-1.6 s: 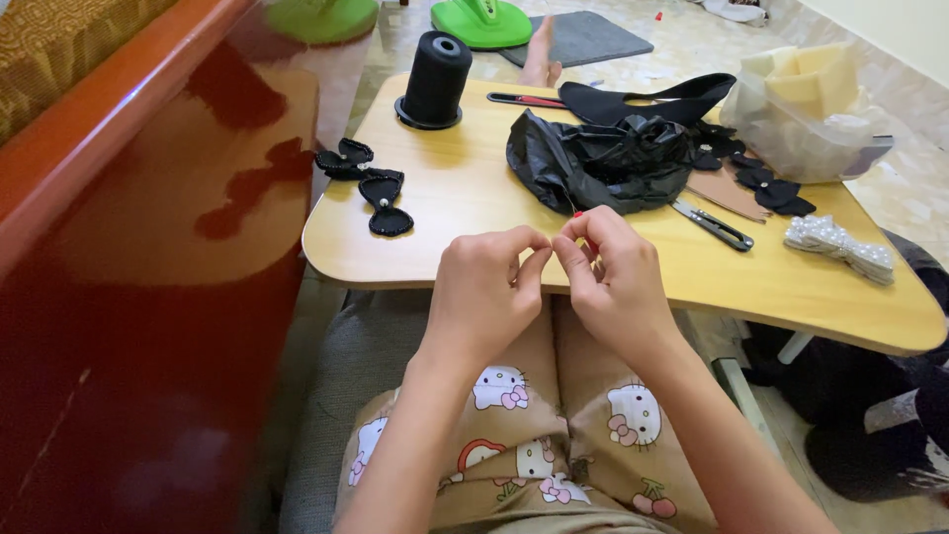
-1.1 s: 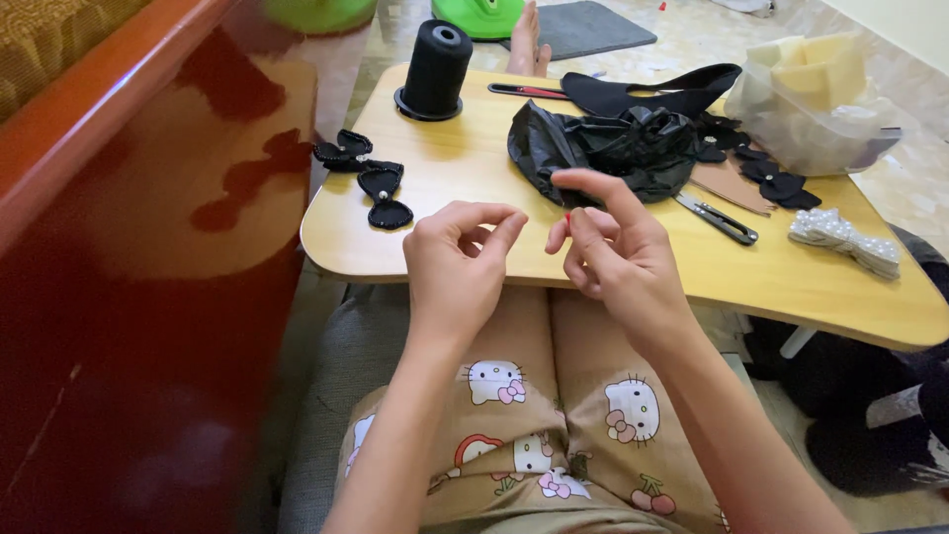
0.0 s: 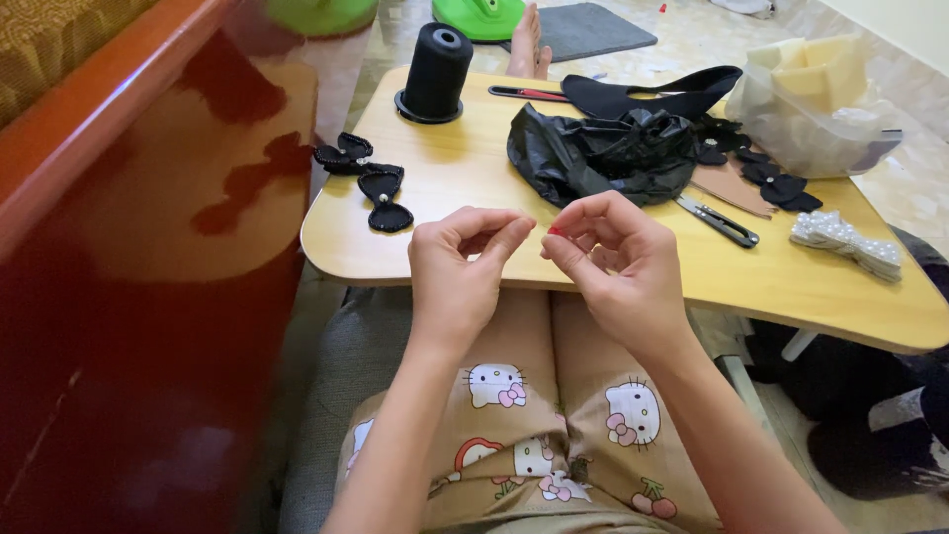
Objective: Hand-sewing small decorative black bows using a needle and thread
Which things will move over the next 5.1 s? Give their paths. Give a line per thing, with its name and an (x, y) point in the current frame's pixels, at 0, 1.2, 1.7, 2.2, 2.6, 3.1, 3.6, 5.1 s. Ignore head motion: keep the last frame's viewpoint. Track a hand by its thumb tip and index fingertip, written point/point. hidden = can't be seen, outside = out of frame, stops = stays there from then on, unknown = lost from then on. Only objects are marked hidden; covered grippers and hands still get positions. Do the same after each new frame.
strand of black thread: hidden hidden hidden (548, 231) (544, 219) (513, 208) (504, 201) (556, 211)
left hand: (532, 223)/(528, 216) (532, 216)/(526, 210) (582, 252)/(575, 239) (533, 231)/(528, 207) (535, 227)/(521, 199) (464, 194)/(469, 172) (433, 180)/(396, 162) (486, 172)/(478, 157)
right hand: (542, 236)/(555, 221) (538, 240)/(545, 231) (575, 222)/(579, 214) (566, 220)/(561, 218) (564, 221)/(557, 220) (563, 230)/(557, 227) (569, 238)/(564, 235) (645, 222)/(626, 231)

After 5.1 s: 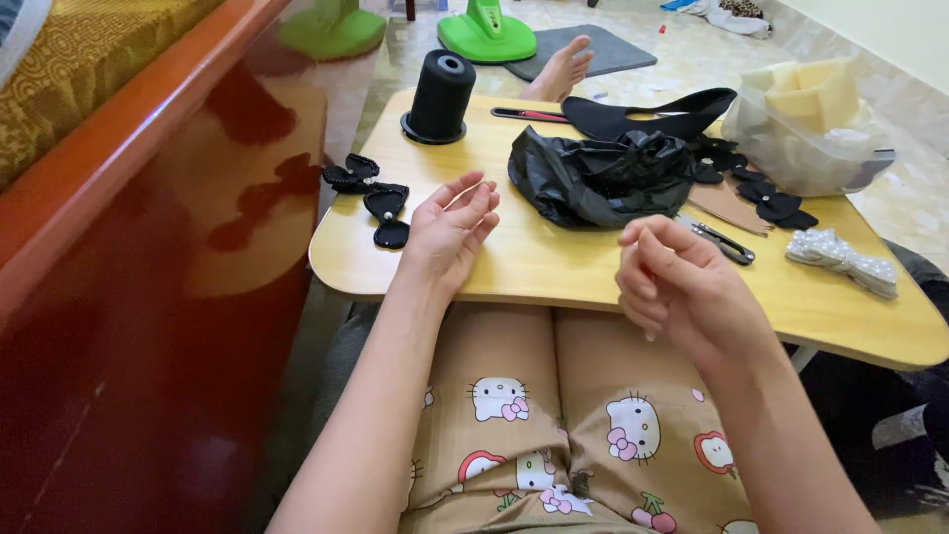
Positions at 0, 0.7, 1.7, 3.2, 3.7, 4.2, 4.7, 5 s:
pink seam ripper: hidden (698, 280) hidden hidden (698, 186) stops
sewing needle: hidden hidden hidden hidden (529, 236) (539, 243) (618, 183) (656, 179)
strand of black thread: (556, 228) hidden hidden hidden hidden (535, 250) (562, 244) (564, 237)
left hand: (488, 190)/(481, 176) (492, 194)/(485, 179) (492, 189)/(482, 177) (530, 238)/(519, 219) (523, 240)/(527, 230) (528, 241)/(523, 201) (529, 257)/(531, 255) (513, 241)/(518, 237)
right hand: (642, 239)/(623, 248) (754, 186)/(754, 177) (627, 102)/(615, 100) (591, 192)/(591, 161) (535, 240)/(524, 238) (547, 236)/(539, 246) (612, 187)/(597, 198) (640, 181)/(623, 194)

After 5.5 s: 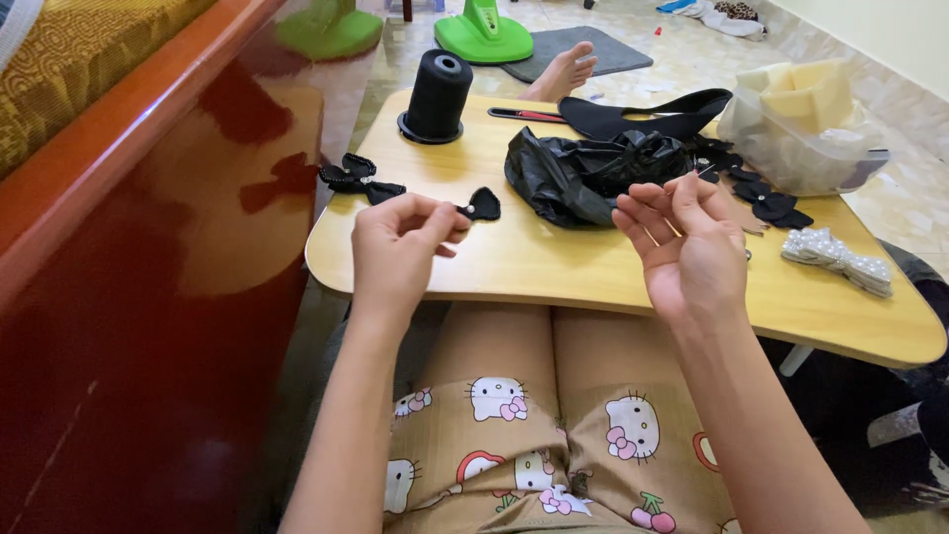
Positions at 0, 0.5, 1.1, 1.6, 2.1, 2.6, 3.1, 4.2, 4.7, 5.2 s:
sewing needle: (703, 172) (734, 169) (722, 175) (717, 182) hidden hidden hidden hidden hidden (796, 198)
left hand: (452, 210)/(462, 216) (431, 211)/(437, 221) (339, 174)/(355, 189) (321, 180)/(341, 187) (378, 141)/(371, 140) (436, 125)/(430, 120) (436, 124)/(431, 123) (439, 115)/(411, 128) (500, 74)/(478, 77) (498, 117)/(464, 133)
right hand: (691, 174)/(669, 187) (727, 168)/(703, 181) (715, 175)/(695, 182) (711, 180)/(690, 187) (695, 179)/(683, 183) (678, 196)/(667, 202) (631, 204)/(622, 208) (630, 202)/(622, 209) (690, 176)/(678, 185) (801, 200)/(783, 216)

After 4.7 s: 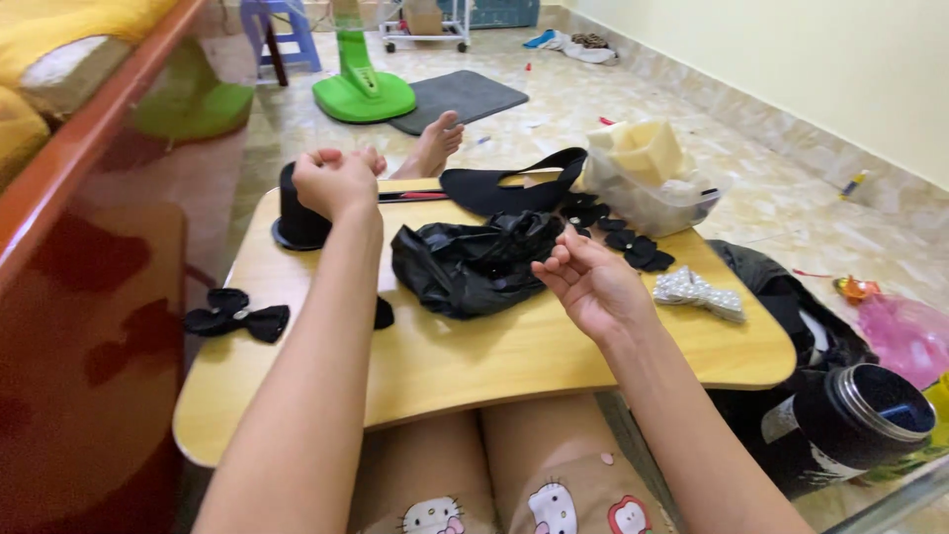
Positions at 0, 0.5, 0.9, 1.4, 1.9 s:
sewing needle: hidden (657, 244) (653, 272) hidden hidden
strand of black thread: hidden (555, 280) (550, 304) (525, 295) (534, 304)
black thread snips: (601, 292) (601, 292) (601, 292) (601, 292) (591, 271)
left hand: (368, 147)/(344, 154) (371, 196)/(339, 217) (361, 224)/(330, 240) (352, 225)/(317, 232) (350, 258)/(305, 258)
right hand: (567, 228)/(559, 237) (662, 246)/(651, 261) (653, 275)/(644, 286) (562, 276)/(567, 276) (604, 267)/(598, 267)

